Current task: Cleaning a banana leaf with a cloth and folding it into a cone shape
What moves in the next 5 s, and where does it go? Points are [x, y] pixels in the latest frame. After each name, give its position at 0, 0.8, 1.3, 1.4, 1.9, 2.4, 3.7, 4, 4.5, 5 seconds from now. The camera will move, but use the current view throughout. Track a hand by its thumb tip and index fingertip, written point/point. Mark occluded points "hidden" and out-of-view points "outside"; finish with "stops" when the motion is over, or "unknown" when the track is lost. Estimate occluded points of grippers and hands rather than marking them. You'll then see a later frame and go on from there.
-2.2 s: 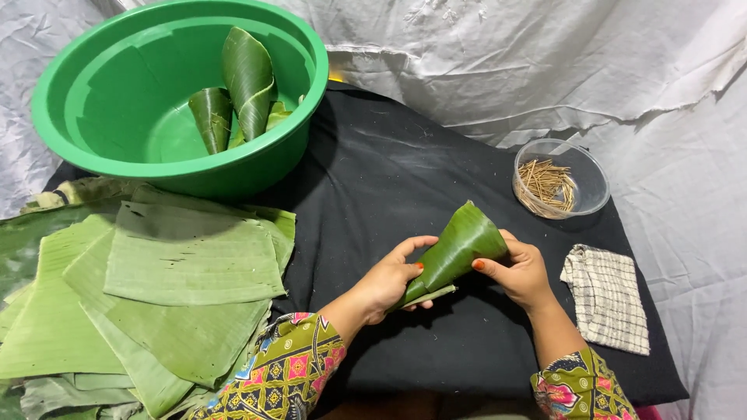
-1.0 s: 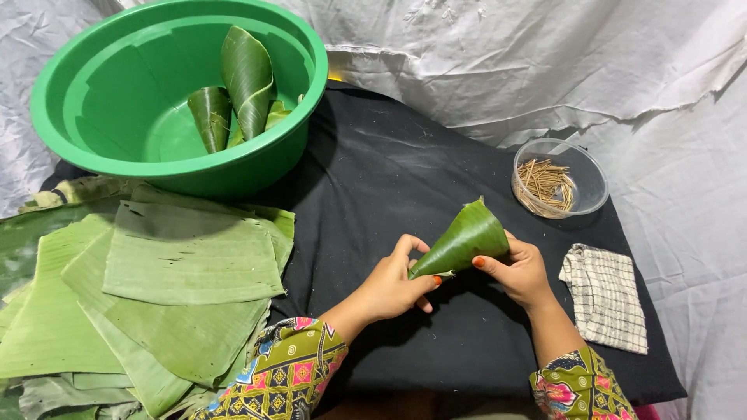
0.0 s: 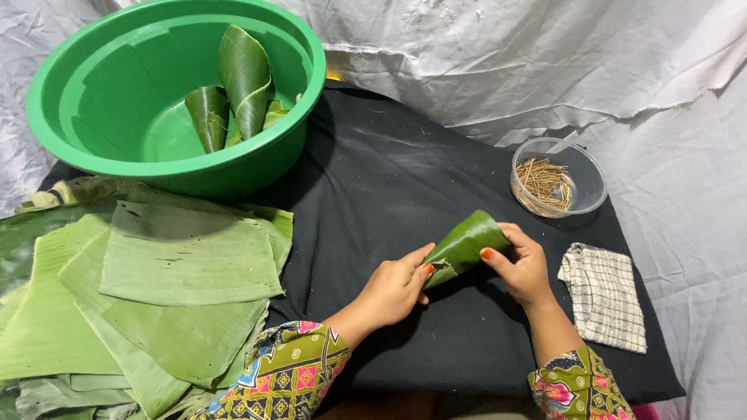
banana leaf cone with ragged rim: [461, 249] [452, 227] [439, 218] [438, 217] [431, 217] [419, 244] [418, 249] [419, 248] [419, 241] [414, 239]
left hand: [426, 269]/[432, 246] [434, 264]/[424, 269] [433, 265]/[427, 267] [435, 268]/[428, 269] [417, 242]/[387, 205] [426, 277]/[419, 257] [417, 253]/[409, 247] [409, 247]/[403, 243] [425, 256]/[413, 243] [419, 254]/[407, 242]
right hand: [477, 252]/[483, 249] [460, 267]/[464, 246] [448, 285]/[449, 238] [448, 282]/[448, 237] [460, 270]/[455, 239] [463, 274]/[458, 244] [453, 257]/[449, 261] [450, 259]/[443, 258] [452, 262]/[434, 258] [447, 263]/[430, 261]

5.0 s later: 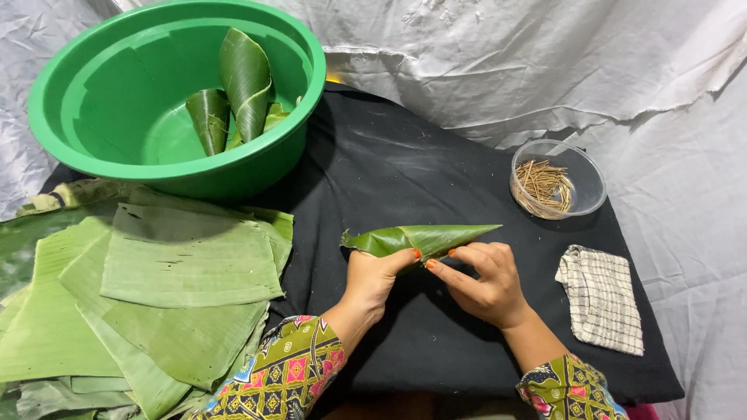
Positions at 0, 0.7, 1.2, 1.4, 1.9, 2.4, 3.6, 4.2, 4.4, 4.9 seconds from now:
banana leaf cone with ragged rim: [413, 240] [474, 210] [498, 196] [485, 197] [485, 195] stops
left hand: [417, 256]/[406, 243] [487, 224]/[463, 211] [511, 206]/[498, 205] [505, 208]/[483, 202] [504, 203]/[483, 201] stops
right hand: [446, 265]/[429, 262] [592, 237]/[601, 224] [644, 247]/[639, 243] [616, 212]/[612, 207] [553, 185]/[548, 193] [549, 186]/[550, 195] [534, 203]/[520, 192] [527, 209]/[512, 198] stops

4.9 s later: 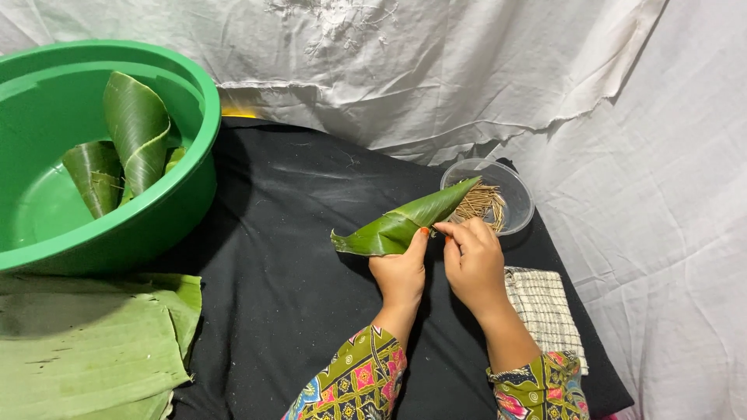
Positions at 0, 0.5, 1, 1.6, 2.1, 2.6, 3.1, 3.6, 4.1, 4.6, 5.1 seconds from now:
right hand: [453, 238]/[435, 227] [453, 238]/[434, 228] [453, 240]/[438, 229] [452, 238]/[437, 231] [448, 240]/[436, 230] [446, 237]/[437, 230] [445, 232]/[436, 230] [440, 234]/[435, 232] stops

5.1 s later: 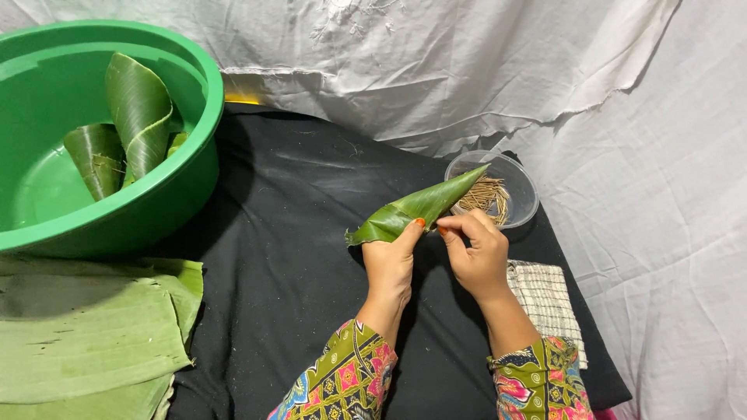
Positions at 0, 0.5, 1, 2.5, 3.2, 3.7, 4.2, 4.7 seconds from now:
banana leaf cone with ragged rim: [414, 209] [412, 208] [412, 209] [430, 212] [458, 223] [453, 226] [435, 205] [420, 182]
small wooden toothpick: [433, 229] [431, 227] [431, 228] [441, 226] [475, 234] [478, 232] [460, 216] [455, 203]
left hand: [422, 223]/[410, 214] [422, 223]/[407, 214] [423, 224]/[410, 217] [443, 231]/[426, 218] [438, 231]/[436, 223] [411, 216]/[422, 226] [363, 209]/[372, 205] [365, 214]/[352, 212]
right hand: [441, 223]/[436, 223] [439, 221]/[435, 223] [439, 223]/[436, 224] [460, 222]/[480, 224] [513, 201]/[511, 198] [530, 201]/[536, 201] [526, 202]/[515, 202] [508, 206]/[501, 205]

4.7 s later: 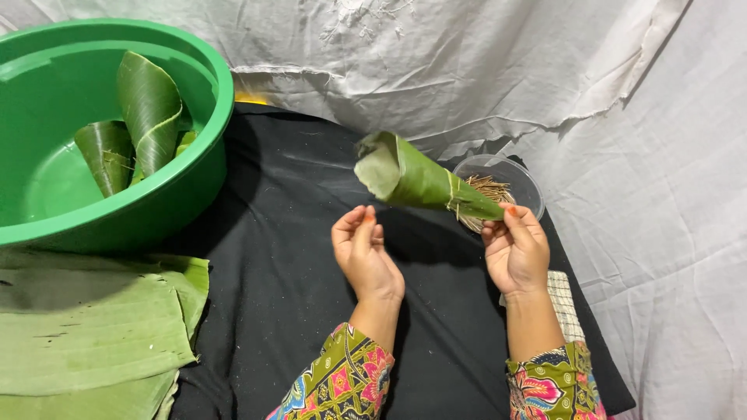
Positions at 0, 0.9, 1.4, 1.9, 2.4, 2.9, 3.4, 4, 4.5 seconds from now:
banana leaf cone with ragged rim: [425, 184] [435, 173] [491, 208] [514, 217] [481, 213] [300, 172] [216, 68] [212, 63] [217, 84]
small wooden toothpick: [459, 205] [442, 200] [481, 234] [502, 246] [462, 250] [234, 226] [147, 118] hidden hidden
left hand: [370, 215]/[357, 213] [444, 231]/[415, 193] [460, 255]/[456, 215] [474, 262]/[483, 248] [433, 280]/[448, 257] [194, 258]/[213, 230] [104, 147]/[126, 125] [170, 99]/[182, 91] [182, 111]/[185, 101]
right hand: [511, 209]/[505, 207] [470, 222]/[464, 221] [561, 211]/[516, 187] [602, 224]/[564, 194] [572, 207]/[521, 185] [372, 141]/[316, 129] [265, 2]/[226, 12] [235, 3]/outside [217, 36]/outside

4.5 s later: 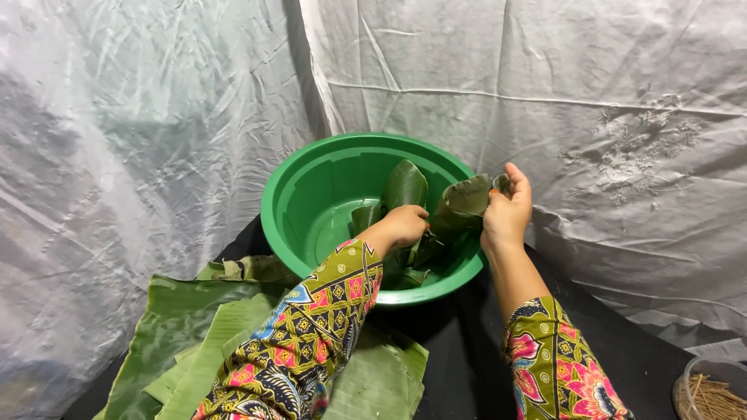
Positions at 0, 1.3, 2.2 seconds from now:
banana leaf cone with ragged rim: [456, 215] [436, 223] [436, 223]
left hand: [428, 229]/[427, 220] [412, 194]/[406, 177] [251, 339]/[265, 311]
right hand: [492, 195]/[511, 163] [498, 226]/[512, 205] [444, 358]/[449, 327]

